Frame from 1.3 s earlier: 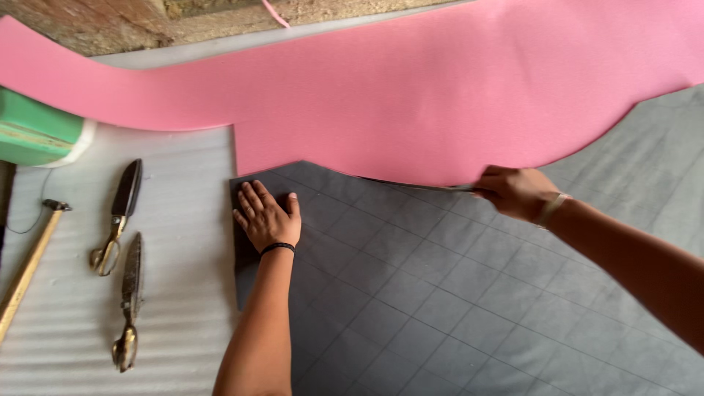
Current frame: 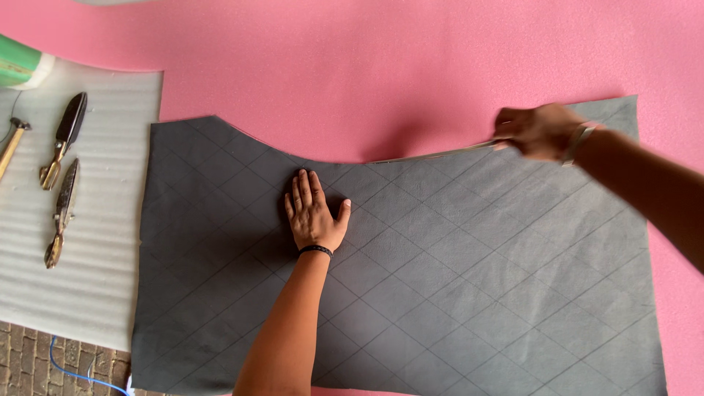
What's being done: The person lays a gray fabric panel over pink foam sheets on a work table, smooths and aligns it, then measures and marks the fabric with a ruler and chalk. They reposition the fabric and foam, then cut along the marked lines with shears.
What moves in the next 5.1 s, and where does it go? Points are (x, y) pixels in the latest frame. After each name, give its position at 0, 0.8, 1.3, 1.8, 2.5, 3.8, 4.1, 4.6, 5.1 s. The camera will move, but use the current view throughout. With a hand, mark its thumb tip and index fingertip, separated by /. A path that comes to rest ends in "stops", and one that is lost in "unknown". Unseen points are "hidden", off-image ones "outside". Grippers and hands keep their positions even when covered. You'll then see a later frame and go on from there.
long thin metal blade: (440, 153) (519, 127) (521, 107) (554, 84) (513, 109) (613, 74) (586, 91) (579, 106) (600, 102)
left hand: (347, 199)/(309, 170) (487, 177)/(435, 151) (460, 176)/(412, 153) stops
right hand: (498, 147)/(485, 143) (584, 99)/(573, 96) (602, 55)/(571, 60) (624, 44)/(602, 44) (588, 71)/(571, 74) (700, 36)/(689, 40) (672, 84)/(667, 85) (661, 93)/(651, 94) (680, 83)/(666, 84)

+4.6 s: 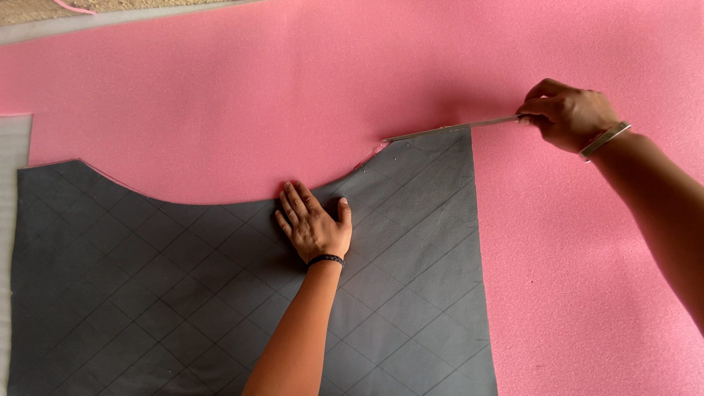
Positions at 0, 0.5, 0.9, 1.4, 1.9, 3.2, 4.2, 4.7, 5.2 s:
long thin metal blade: (460, 126) (476, 123) (570, 106) (493, 198) (480, 210) (502, 346) outside outside (172, 364)
left hand: (342, 200)/(293, 182) (341, 200)/(293, 181) (341, 200)/(292, 180) (411, 231)/(387, 183) (464, 229)/(456, 187) (458, 394)/(462, 341) outside/(329, 378) outside/(196, 384) (153, 356)/(164, 345)
right hand: (526, 114)/(520, 114) (538, 105)/(530, 105) (647, 90)/(644, 84) (501, 260)/(508, 237) (483, 256)/(489, 223) outside/(512, 388) outside outside (204, 373)/(195, 364)

